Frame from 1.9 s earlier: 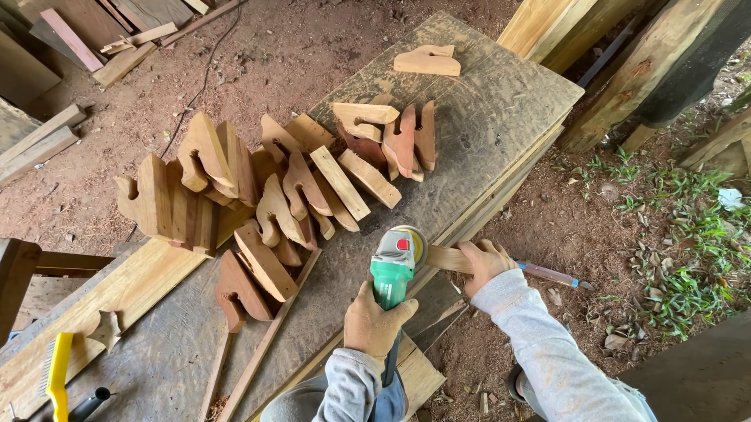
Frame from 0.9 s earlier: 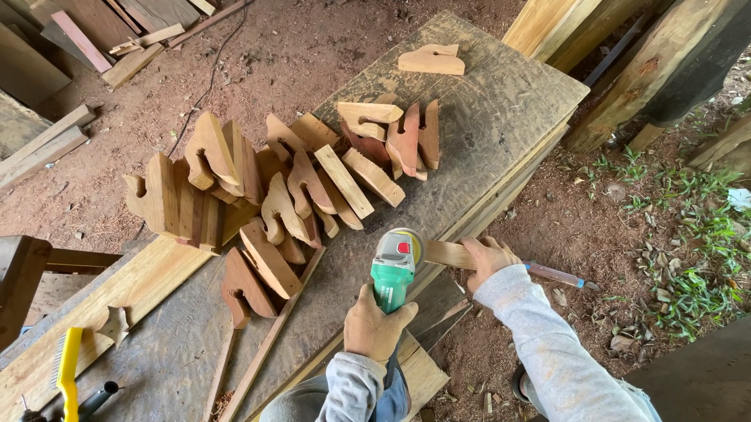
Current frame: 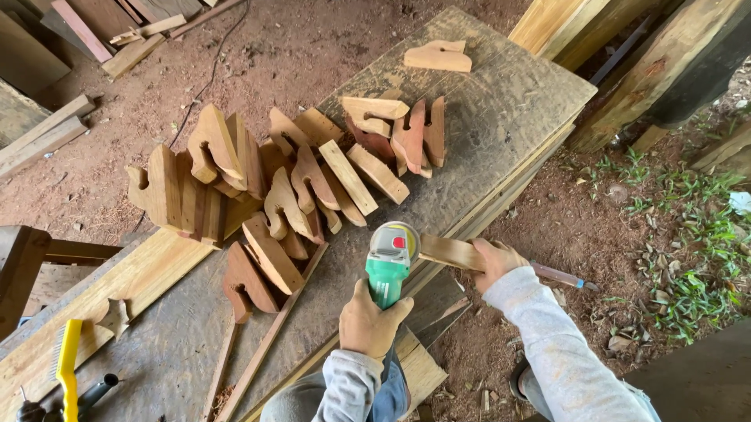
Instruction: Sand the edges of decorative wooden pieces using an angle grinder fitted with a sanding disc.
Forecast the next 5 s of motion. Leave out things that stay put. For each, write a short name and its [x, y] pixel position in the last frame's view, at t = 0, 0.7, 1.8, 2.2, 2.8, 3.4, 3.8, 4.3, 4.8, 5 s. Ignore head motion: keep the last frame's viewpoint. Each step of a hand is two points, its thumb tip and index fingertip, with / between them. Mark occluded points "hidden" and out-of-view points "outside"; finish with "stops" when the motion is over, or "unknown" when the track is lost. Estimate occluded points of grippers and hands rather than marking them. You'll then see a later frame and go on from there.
green angle grinder: [386, 277] [368, 275] [397, 273] [399, 274] [399, 273] [388, 273] [390, 277] [379, 280] [385, 281] [388, 280]
notched light wooden piece: [453, 253] [450, 255] [440, 259] [439, 262] [438, 262] [439, 266] stops
left hand: [406, 302]/[380, 299] [390, 298]/[366, 292] [406, 302]/[379, 286] [406, 303]/[380, 285] [408, 301]/[383, 288] [405, 298]/[380, 294] [406, 304]/[379, 296] [399, 301]/[381, 294] [402, 308]/[376, 299] [402, 308]/[373, 298]
right hand: [481, 271]/[475, 256] [452, 272]/[471, 266] [444, 274]/[451, 255] [445, 275]/[451, 258] [444, 276]/[453, 259] [446, 282]/[453, 261] [448, 285]/[452, 262] [444, 285]/[450, 264] stops

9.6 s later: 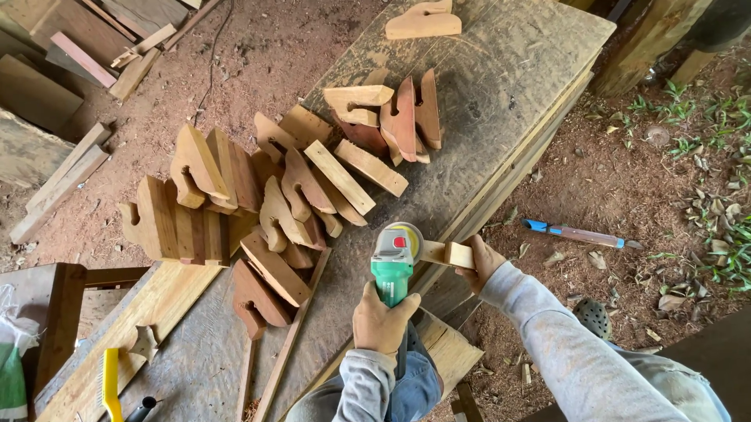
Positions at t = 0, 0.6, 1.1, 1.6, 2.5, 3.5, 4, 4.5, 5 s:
green angle grinder: [392, 273] [388, 274] [387, 271] [391, 271] [409, 282] [395, 282] [386, 271] [417, 289] [303, 356]
notched light wooden piece: [449, 254] [451, 255] [452, 256] [452, 254] [450, 257] [451, 256] [479, 263] [566, 320] [449, 308]
left hand: [414, 297]/[392, 296] [412, 295]/[396, 294] [410, 289]/[396, 290] [412, 291]/[398, 291] [425, 313]/[396, 303] [417, 306]/[392, 302] [408, 293]/[398, 285] [441, 318]/[437, 307] [327, 358]/[329, 351]
right hand: [458, 269]/[467, 249] [464, 270]/[466, 245] [467, 272]/[467, 246] [469, 270]/[467, 243] [466, 270]/[467, 251] [463, 270]/[467, 246] [484, 273]/[484, 249] [593, 293]/[541, 303] [447, 347]/[461, 303]

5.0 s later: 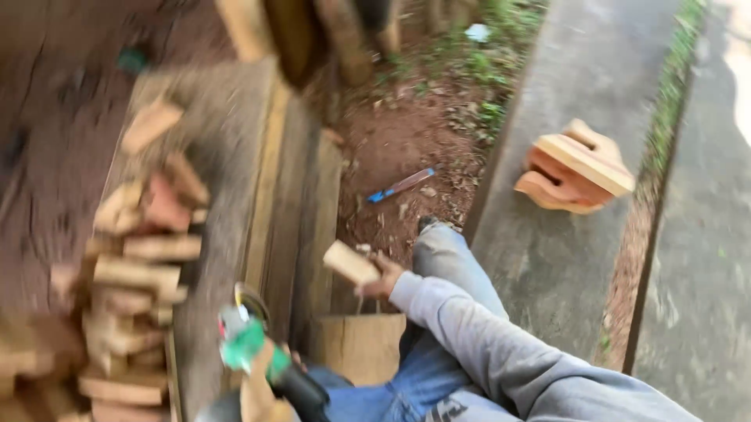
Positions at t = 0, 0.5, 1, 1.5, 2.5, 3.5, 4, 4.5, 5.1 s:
green angle grinder: [250, 348] [322, 322] outside outside [247, 385] [254, 374] [234, 407] [249, 401] [259, 362]
notched light wooden piece: [354, 265] [407, 244] [378, 282] [270, 326] [290, 334] [290, 334] [278, 312] [279, 304] [279, 300]
left hand: [269, 340]/[273, 338] [341, 331]/[335, 330] outside outside [267, 387]/[262, 398] [277, 373]/[270, 392] [254, 404]/[250, 409] [269, 403]/[265, 411] [280, 377]/[266, 385]
right hand: [363, 292]/[365, 259] [411, 252]/[405, 252] [386, 265]/[379, 286] [265, 324]/[281, 322] [288, 328]/[301, 334] [288, 329]/[301, 334] [286, 306]/[289, 293] [256, 281]/[252, 283] [256, 285]/[251, 287]

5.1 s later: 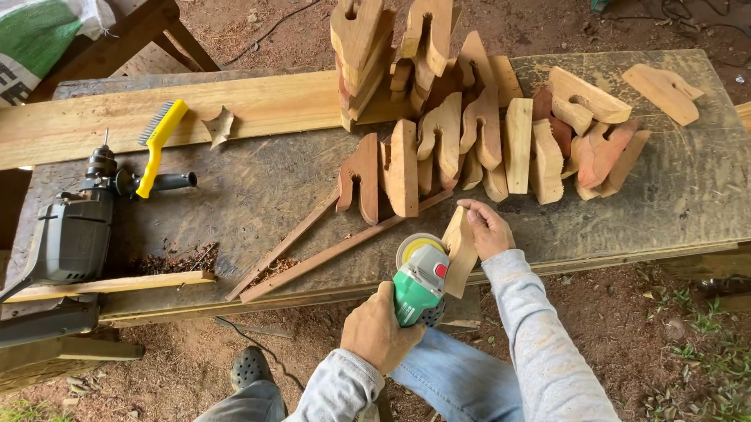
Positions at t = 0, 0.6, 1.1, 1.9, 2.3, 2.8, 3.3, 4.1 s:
green angle grinder: [417, 286] [420, 289] [419, 291] [377, 350] [418, 319] [436, 291] [439, 296] [395, 300]
notched light wooden piece: [459, 251] [459, 251] [460, 250] [506, 242] [480, 277] [467, 274] [468, 278] [471, 265]
left hand: [414, 326]/[393, 308] [411, 331]/[393, 308] [405, 333]/[390, 309] [393, 396]/[369, 371] [436, 364]/[414, 336] [450, 343]/[414, 318] [452, 344]/[418, 321] [415, 342]/[392, 329]
right hand: [470, 214]/[461, 205] [470, 215]/[461, 206] [471, 214]/[462, 205] [526, 270]/[541, 239] [488, 321]/[504, 281] [464, 316]/[479, 284] [462, 320]/[478, 286] [477, 297]/[491, 272]

